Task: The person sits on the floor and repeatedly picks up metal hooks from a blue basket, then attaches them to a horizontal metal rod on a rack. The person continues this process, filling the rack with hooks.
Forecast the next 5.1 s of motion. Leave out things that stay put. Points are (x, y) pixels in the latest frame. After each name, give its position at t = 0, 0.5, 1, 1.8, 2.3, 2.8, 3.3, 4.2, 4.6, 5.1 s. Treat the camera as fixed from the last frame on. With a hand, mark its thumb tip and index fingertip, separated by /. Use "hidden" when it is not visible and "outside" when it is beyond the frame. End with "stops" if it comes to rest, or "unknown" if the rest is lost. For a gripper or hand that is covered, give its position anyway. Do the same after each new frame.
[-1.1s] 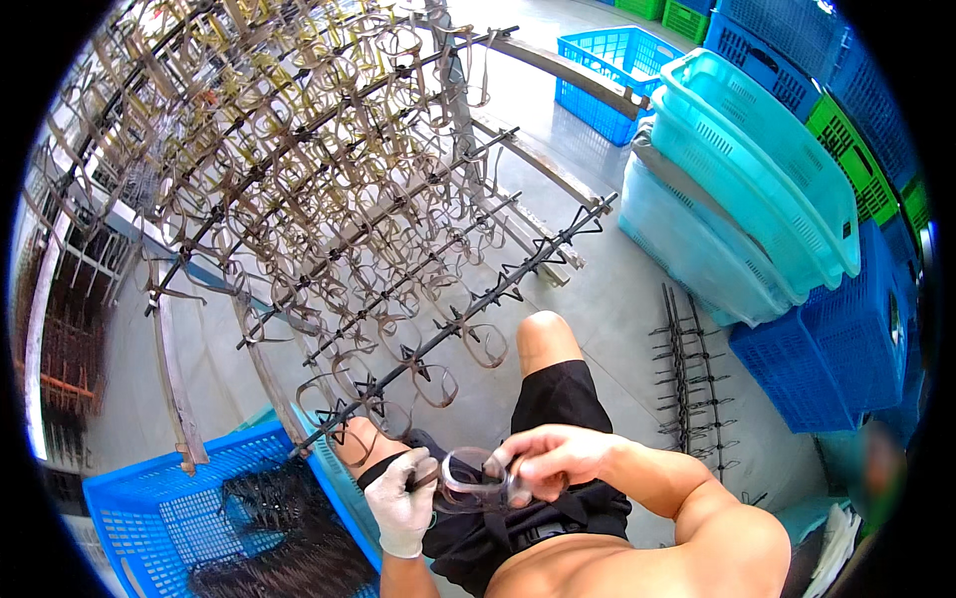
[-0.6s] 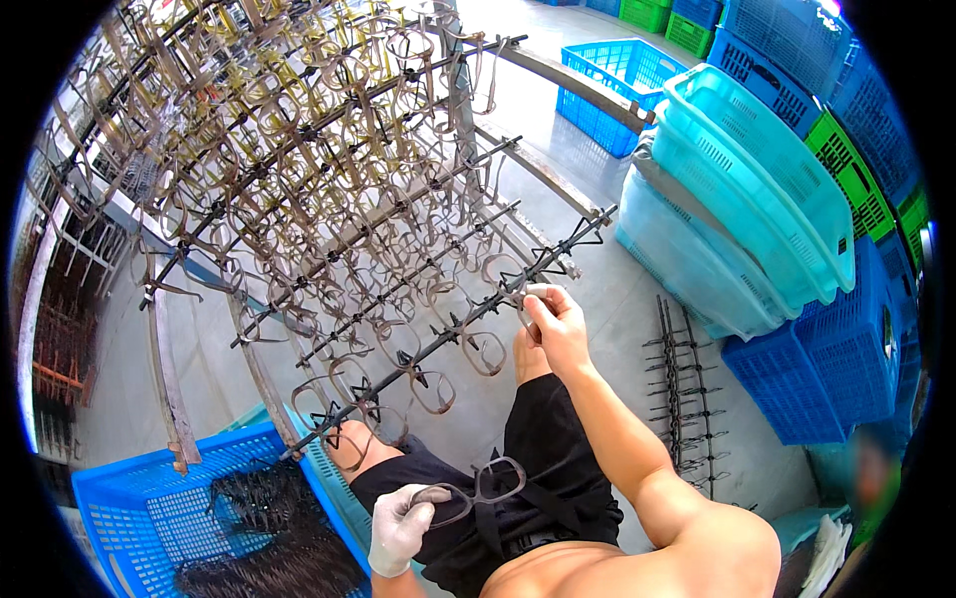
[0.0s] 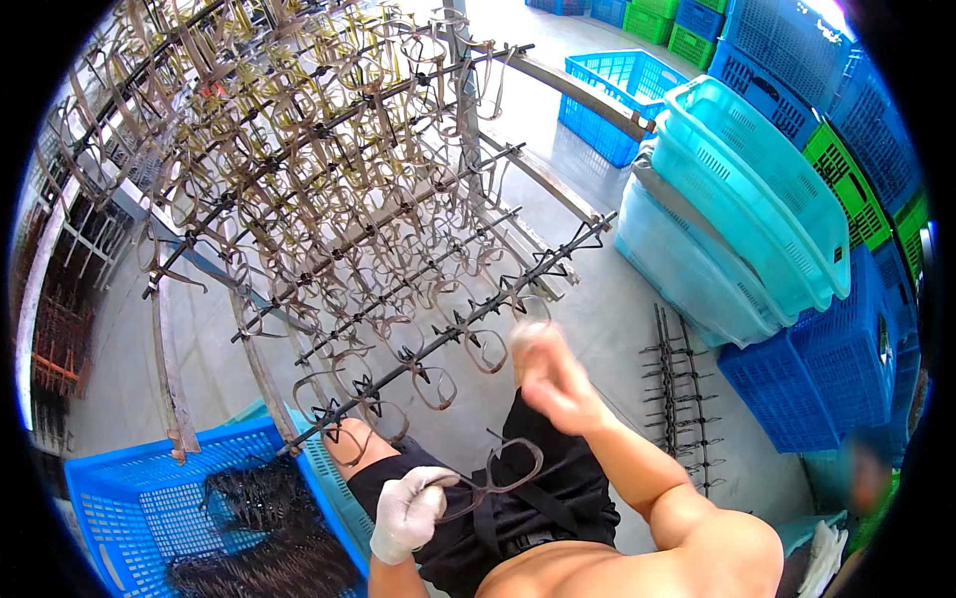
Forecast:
brown eyeglass frame: (487, 478) (564, 266) (557, 261) (550, 266) stops
brown eyeglass frame: hidden hidden hidden (426, 529) (661, 245) (606, 228) (579, 239) (574, 250) stops
bunch of brown eyeglass frames: hidden hidden hidden hidden hidden hidden hidden (369, 513) (393, 547) (363, 557)
left hand: (436, 489)/(451, 476) (317, 433)/(313, 424) (326, 433)/(331, 427) (356, 551)/(358, 538) (296, 514)/(307, 511) (264, 534)/(269, 522) (241, 532)/(247, 506) (374, 527)/(351, 501) (400, 534)/(402, 510) (348, 554)/(353, 494)
right hand: (522, 390)/(515, 352) (581, 272)/(578, 270) (585, 248)/(584, 243) (396, 541)/(353, 508) (681, 250)/(681, 238) (627, 238)/(625, 224) (595, 235)/(596, 228) (445, 502)/(422, 461) (394, 534)/(349, 488) (407, 517)/(378, 486)

